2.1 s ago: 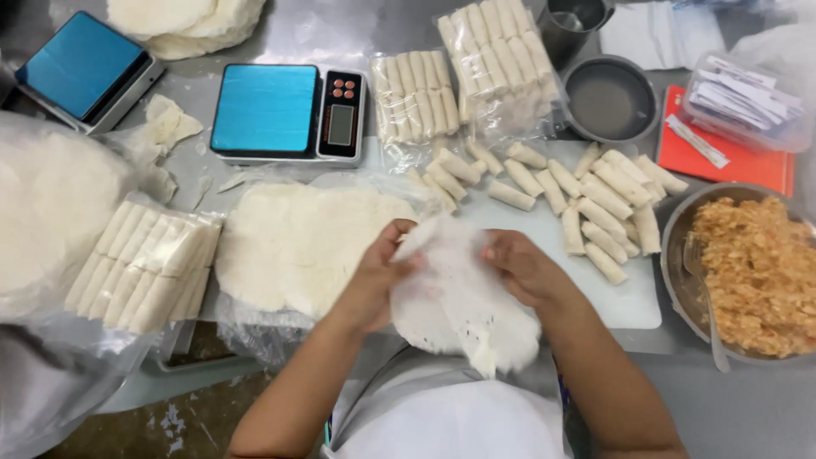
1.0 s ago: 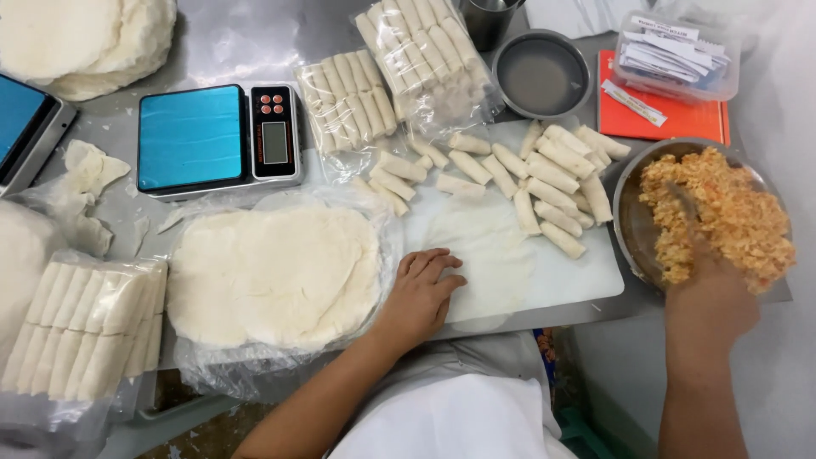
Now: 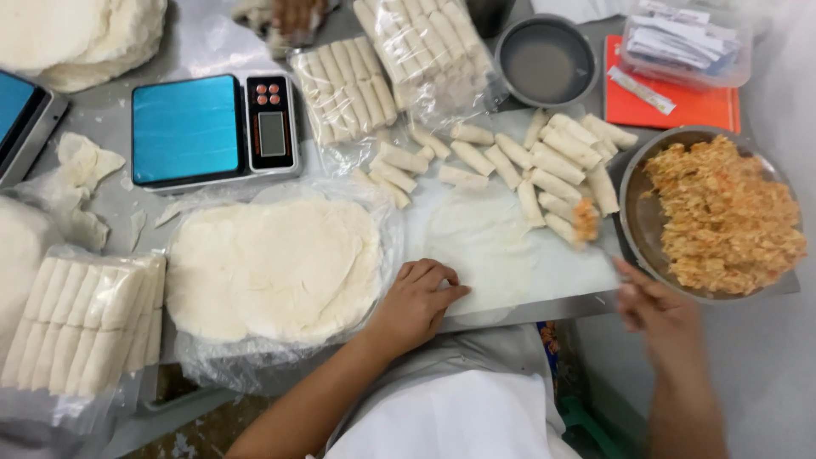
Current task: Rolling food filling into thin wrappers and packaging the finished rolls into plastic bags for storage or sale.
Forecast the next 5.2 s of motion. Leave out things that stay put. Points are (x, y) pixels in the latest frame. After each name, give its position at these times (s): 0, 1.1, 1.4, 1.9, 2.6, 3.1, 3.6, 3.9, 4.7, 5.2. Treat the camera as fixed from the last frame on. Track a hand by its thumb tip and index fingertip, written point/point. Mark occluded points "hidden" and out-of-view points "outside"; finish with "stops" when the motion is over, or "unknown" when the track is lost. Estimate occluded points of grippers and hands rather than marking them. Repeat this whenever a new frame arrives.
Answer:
thin wrapper for a spring roll: (482, 249) (476, 241) (484, 240) (466, 247) (472, 246) (472, 250) (472, 238) (473, 231) (474, 245) (473, 262)
metal fork: (604, 250) (665, 251) stops
left hand: (447, 295)/(468, 289) (469, 279)/(487, 268) (462, 268)/(474, 254) (442, 282)/(450, 271) (466, 300)/(478, 263) (457, 299)/(470, 263) (452, 259)/(470, 237) (448, 245)/(461, 230) (445, 251)/(464, 235) (444, 266)/(456, 246)
right hand: (623, 288)/(621, 262) (490, 279)/(492, 259) (516, 260)/(539, 288) (476, 288)/(464, 276) (498, 211)/(496, 161) (494, 280)/(491, 226) (475, 261)/(474, 240) (484, 244)/(473, 235) (477, 265)/(481, 234) (474, 274)/(477, 246)

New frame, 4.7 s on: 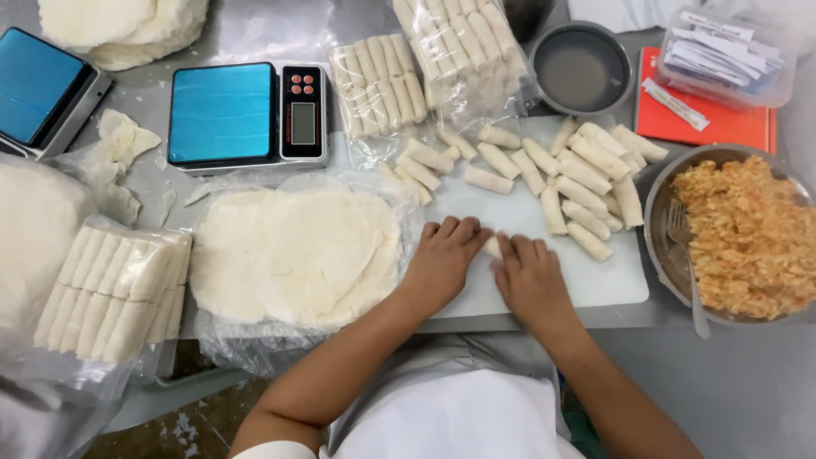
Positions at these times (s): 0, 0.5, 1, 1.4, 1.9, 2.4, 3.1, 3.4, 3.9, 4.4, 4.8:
thin wrapper for a spring roll: (492, 247) (490, 264) (489, 253) (488, 250) (488, 247) (483, 262) (483, 262) (483, 262) (483, 262) (480, 255) (468, 247)
stack of clear plastic bags: (625, 13) (625, 13) (625, 13) (625, 13) outside outside (328, 222) (322, 216) stops
bunch of spring rolls: hidden hidden hidden hidden hidden hidden hidden hidden (432, 180) (419, 239) (448, 250)
left hand: (465, 250)/(485, 236) (463, 264)/(476, 246) (464, 261)/(469, 244) (466, 248)/(469, 233) (466, 233)/(468, 223) (464, 260)/(467, 220) (326, 215)/(247, 164) (389, 194)/(400, 163) (440, 191)/(441, 164) (420, 227)/(421, 209) (447, 241)/(451, 221)
right hand: (495, 266)/(501, 236) (491, 275)/(497, 247) (509, 234)/(517, 211) (597, 9)/(598, 4) (568, 32)/(617, 25) outside (440, 187)/(438, 161) (434, 190)/(435, 168) (486, 212)/(487, 189) (475, 269)/(472, 245) (481, 245)/(476, 232)

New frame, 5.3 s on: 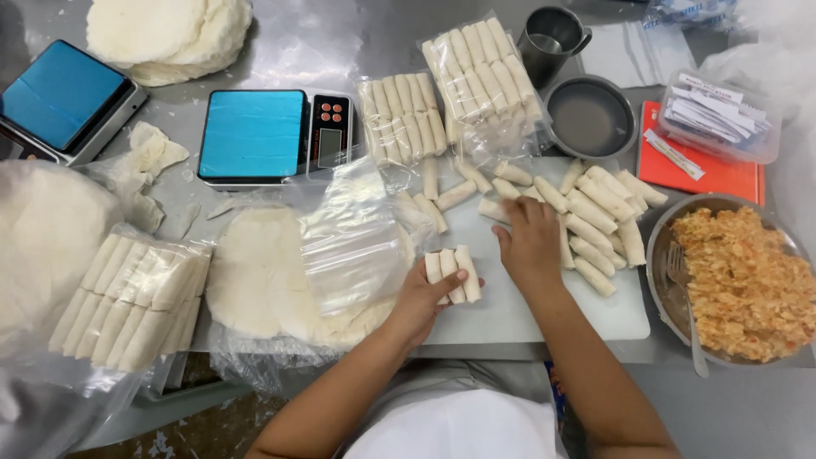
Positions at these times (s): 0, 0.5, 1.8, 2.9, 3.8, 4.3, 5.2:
clear plastic bag: hidden hidden hidden (489, 256) (490, 245) (526, 289) (424, 247)
bunch of spring rolls: (453, 275) (463, 272) (484, 269) (512, 291) (498, 262) (499, 261) (383, 247)
left hand: (474, 269)/(462, 256) (476, 276)/(466, 248) (478, 261)/(482, 245) (467, 297)/(489, 261) (519, 323)/(553, 302) (465, 273)/(460, 232) (347, 224)/(377, 200)
right hand: (498, 225)/(505, 207) (490, 280)/(495, 257) (472, 299)/(522, 246) (520, 308)/(524, 258) (504, 301)/(518, 253) (499, 295)/(519, 232) (519, 277)/(531, 263)

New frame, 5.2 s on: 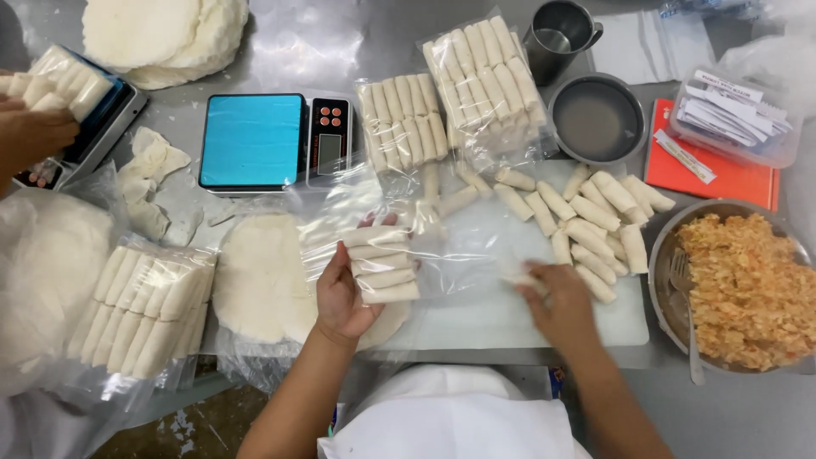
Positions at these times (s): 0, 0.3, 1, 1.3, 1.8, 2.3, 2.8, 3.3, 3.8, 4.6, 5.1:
clear plastic bag: (421, 261) (408, 260) (493, 304) (500, 317) (504, 323) (489, 322) stops
bunch of spring rolls: (380, 264) (368, 265) (455, 299) (465, 311) (472, 320) (464, 322) stops
bunch of spring rolls: hidden hidden hidden hidden hidden hidden (429, 213) (426, 258) (437, 256) (452, 264) (456, 260)
spring roll: hidden (578, 245) (503, 282) (517, 287) (494, 287) (461, 283) (461, 283) (461, 283) hidden hidden hidden
left hand: (344, 241)/(374, 214) (327, 242)/(359, 211) (430, 268)/(466, 252) (434, 267)/(483, 261) (449, 267)/(489, 281) (420, 239)/(441, 221) (437, 209)/(438, 197) (428, 244)/(425, 224) (440, 245)/(439, 220) (460, 253)/(454, 232) (460, 254)/(454, 228)
right hand: (517, 287)/(530, 272) (560, 253)/(572, 246) (526, 299)/(514, 277) (527, 307)/(531, 279) (523, 316)/(525, 291) (586, 263)/(597, 261) (582, 244)/(582, 215) (469, 216)/(452, 198) (447, 276)/(453, 245) (481, 255)/(477, 242) (487, 260)/(489, 235)

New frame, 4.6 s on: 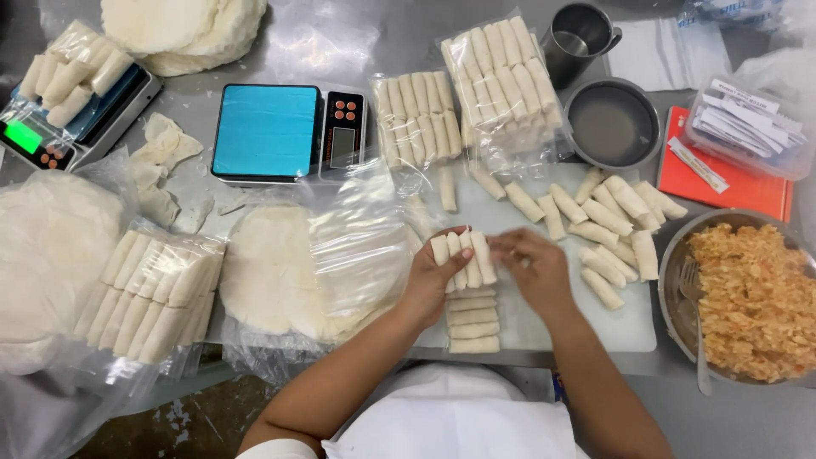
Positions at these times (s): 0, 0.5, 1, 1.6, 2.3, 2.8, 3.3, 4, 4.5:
clear plastic bag: (500, 314) (500, 314) (500, 314) (500, 314) (500, 314) (517, 269) (521, 272) (529, 281) (525, 291)
bunch of spring rolls: (473, 319) (473, 319) (473, 319) (473, 319) (473, 319) (488, 240) (490, 240) (500, 250) (505, 260)
bunch of spring rolls: (464, 260) (468, 257) (462, 266) (477, 273) (520, 285) (691, 269) (574, 381) (559, 344) (548, 326)
spring roll: (532, 273) (532, 273) (532, 273) (531, 262) (552, 268) (723, 269) hidden hidden hidden
left hand: (474, 250)/(467, 229) (473, 251)/(467, 225) (481, 276)/(450, 224) (492, 279)/(470, 229) (495, 329)/(463, 251) (521, 333)/(522, 298) (529, 335)/(529, 328) (532, 348)/(530, 353) (538, 367)/(535, 361)
right hand: (493, 253)/(490, 240) (499, 258)/(502, 234) (537, 257)/(526, 247) (534, 271)/(543, 250) (507, 314)/(558, 258) (654, 288)/(727, 254) (584, 405)/(561, 334) (540, 371)/(569, 325) (553, 352)/(571, 317)

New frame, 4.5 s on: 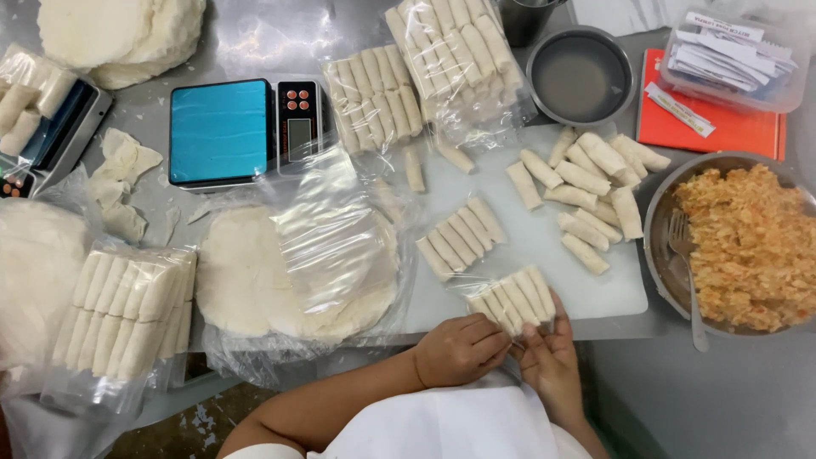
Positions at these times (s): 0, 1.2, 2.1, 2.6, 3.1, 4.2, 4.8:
clear plastic bag: (485, 268) (462, 269) (361, 99) stops
bunch of spring rolls: (460, 238) (468, 273) (352, 74) (348, 68) stops
bunch of spring rolls: (514, 301) hidden (372, 112) stops
bunch of spring rolls: hidden hidden (541, 243) (483, 231) (444, 235) (463, 247) (526, 236)
left hand: (509, 344)/(506, 339) (418, 234)/(443, 243) (420, 181)/(426, 172) (482, 236)/(488, 207) (461, 229)/(452, 206) (454, 242)/(450, 221) (370, 251)/(379, 244)
right hand: (529, 327)/(548, 288) (559, 246)/(595, 219) (554, 247)/(544, 227) (500, 255)/(516, 218) (506, 212)/(518, 184) (473, 271)/(508, 221) (527, 262)/(560, 199)

